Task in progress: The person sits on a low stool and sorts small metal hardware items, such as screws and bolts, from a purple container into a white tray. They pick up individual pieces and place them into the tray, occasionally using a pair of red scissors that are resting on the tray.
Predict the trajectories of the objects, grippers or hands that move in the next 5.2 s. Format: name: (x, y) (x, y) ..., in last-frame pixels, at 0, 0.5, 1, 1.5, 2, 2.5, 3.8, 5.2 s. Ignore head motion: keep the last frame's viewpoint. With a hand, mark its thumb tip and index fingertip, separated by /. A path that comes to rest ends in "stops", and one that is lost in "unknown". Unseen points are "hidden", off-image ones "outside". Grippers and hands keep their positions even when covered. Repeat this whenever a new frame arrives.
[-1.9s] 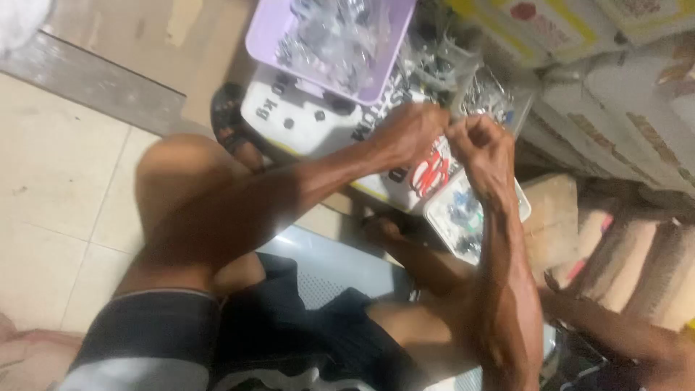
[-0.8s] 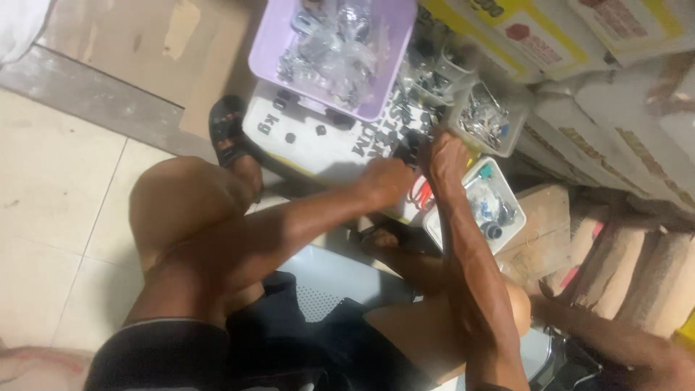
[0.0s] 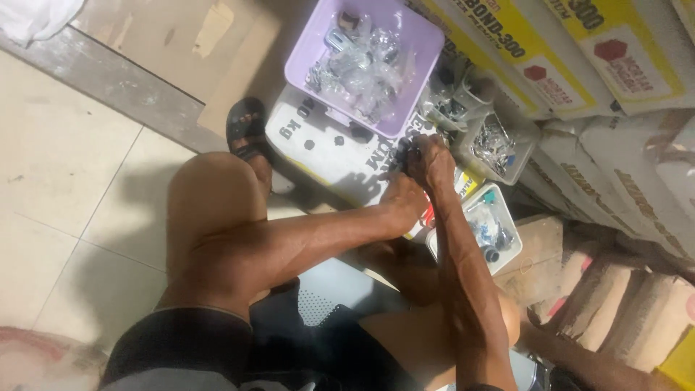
left hand: (412, 203)/(407, 204) (452, 144)/(454, 146) (460, 145)/(465, 150) (448, 144)/(450, 148) (470, 131)/(464, 126) (450, 131)/(447, 141) (413, 161)/(413, 151) (474, 137)/(466, 133)
right hand: (412, 152)/(415, 146) (467, 136)/(470, 127) (489, 128)/(487, 127) (468, 135)/(471, 139) (475, 139)/(477, 139) (461, 144)/(472, 138) (427, 146)/(429, 140) (491, 143)/(487, 140)

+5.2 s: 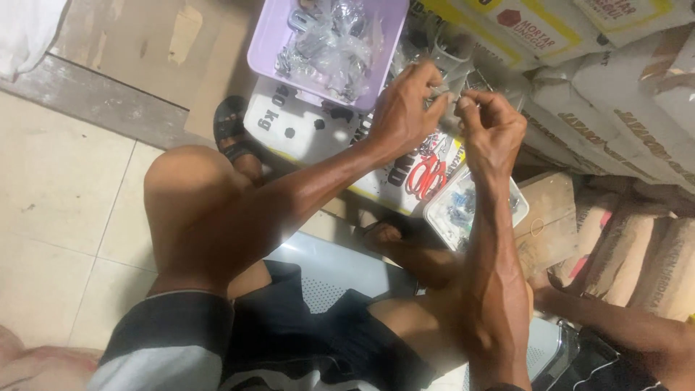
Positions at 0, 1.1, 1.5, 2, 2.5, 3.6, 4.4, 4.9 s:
small metal screw: hidden hidden hidden (464, 98) (441, 97) (422, 107) hidden hidden
left hand: (447, 95)/(438, 92) (425, 102)/(432, 96) (426, 101)/(428, 97) (423, 85)/(423, 87) (426, 87)/(427, 88) (414, 92)/(420, 98) (399, 128)/(401, 127) (404, 143)/(400, 145)
right hand: (465, 98)/(461, 96) (423, 130)/(423, 128) (419, 135)/(425, 135) (467, 101)/(468, 101) (448, 101)/(451, 103) (427, 107)/(431, 110) (433, 129)/(436, 123) (420, 149)/(428, 138)

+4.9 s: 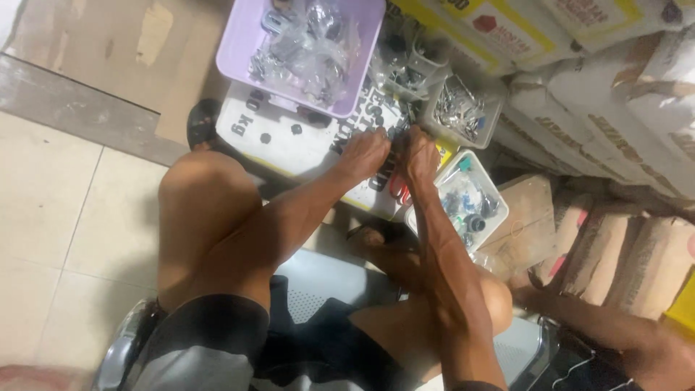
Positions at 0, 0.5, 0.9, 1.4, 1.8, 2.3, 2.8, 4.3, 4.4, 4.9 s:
small metal screw: hidden (432, 125) (420, 124) (413, 116) (405, 115) hidden hidden hidden hidden hidden
left hand: (383, 147)/(379, 149) (399, 117)/(402, 127) (393, 111)/(395, 108) (400, 109)/(406, 107) (396, 111)/(404, 110) (393, 59)/(399, 64) (398, 92)/(402, 91) (404, 131)/(407, 123) stops
right hand: (400, 153)/(407, 142) (433, 129)/(430, 121) (420, 126)/(419, 122) (416, 126)/(419, 115) (412, 117)/(409, 116) (402, 122)/(400, 120) (383, 111)/(389, 113) (432, 119)/(436, 114) (431, 117)/(434, 115) (425, 119)/(426, 122)

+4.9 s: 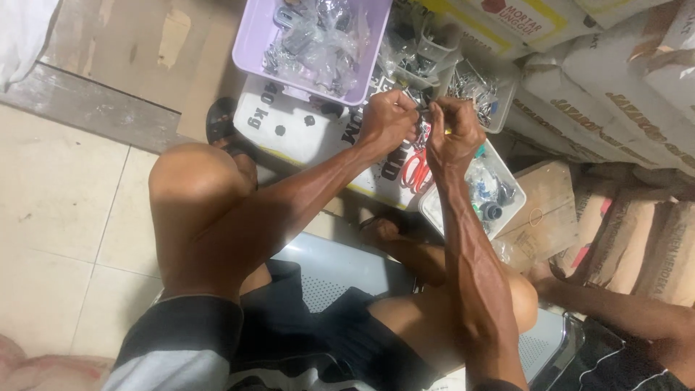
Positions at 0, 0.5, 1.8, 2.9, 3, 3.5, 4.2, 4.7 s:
small metal screw: (425, 110) (421, 96) hidden hidden hidden hidden hidden hidden
left hand: (414, 114)/(415, 110) (411, 93)/(419, 93) (388, 135)/(388, 139) (391, 124)/(397, 126) (392, 124)/(398, 127) (393, 124)/(400, 126) (403, 117)/(409, 114) (388, 143)/(389, 141)
right hand: (435, 102)/(437, 105) (430, 104)/(426, 89) (417, 133)/(416, 132) (415, 131)/(411, 127) (413, 130)/(410, 127) (408, 137)/(403, 132) (412, 127)/(414, 114) (425, 117)/(426, 115)

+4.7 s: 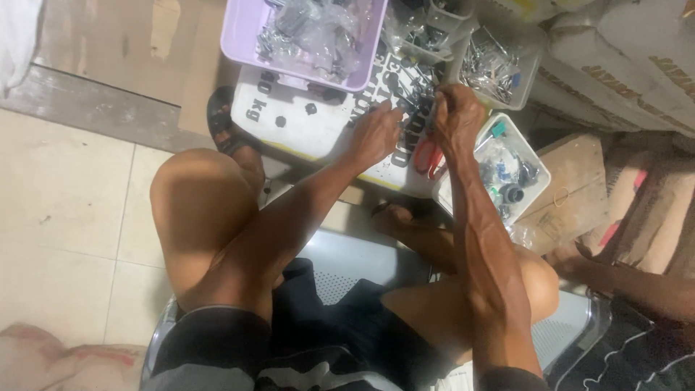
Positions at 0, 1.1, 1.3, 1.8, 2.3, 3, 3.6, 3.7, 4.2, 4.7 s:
small metal screw: hidden (471, 88) (515, 104) (515, 81) (516, 74) (500, 76) (446, 77) hidden hidden hidden
left hand: (396, 125)/(397, 123) (429, 114)/(425, 115) (444, 99)/(442, 101) (455, 83)/(455, 82) (476, 88)/(477, 76) (463, 76)/(462, 72) (432, 74)/(442, 76) (415, 91)/(419, 96) (391, 132)/(388, 135) (408, 105)/(404, 112)
right hand: (437, 95)/(438, 92) (462, 93)/(464, 90) (513, 103)/(536, 101) (515, 79)/(521, 78) (516, 77)/(524, 82) (505, 72)/(506, 77) (447, 83)/(446, 83) (430, 96)/(435, 93) (448, 111)/(440, 117) (440, 120)/(442, 122)

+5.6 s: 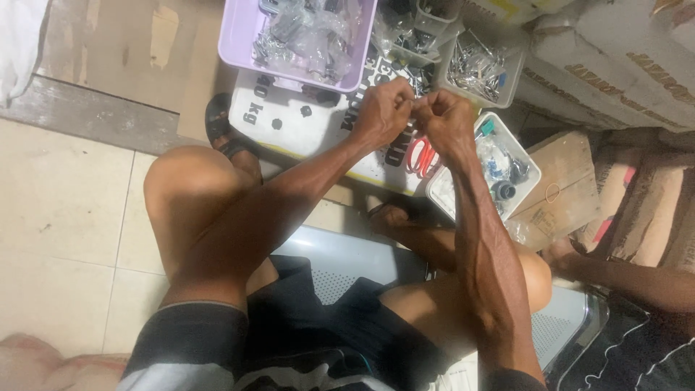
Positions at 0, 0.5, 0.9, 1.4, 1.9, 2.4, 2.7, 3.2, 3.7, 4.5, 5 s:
left hand: (411, 102)/(415, 103) (396, 111)/(395, 103) (382, 129)/(382, 135) (389, 123)/(390, 123) (389, 104)/(394, 99) (388, 103)/(392, 99) (392, 103)/(398, 101) (386, 105)/(395, 99) (370, 128)/(370, 122) (383, 117)/(383, 117) (378, 122)/(380, 112)
right hand: (417, 105)/(415, 107) (408, 103)/(410, 97) (433, 121)/(429, 121) (418, 123)/(421, 121) (409, 124)/(405, 110) (415, 120)/(411, 114) (412, 118)/(408, 111) (406, 99)/(409, 94) (430, 109)/(431, 106) (441, 107)/(447, 101) (443, 114)/(439, 108)

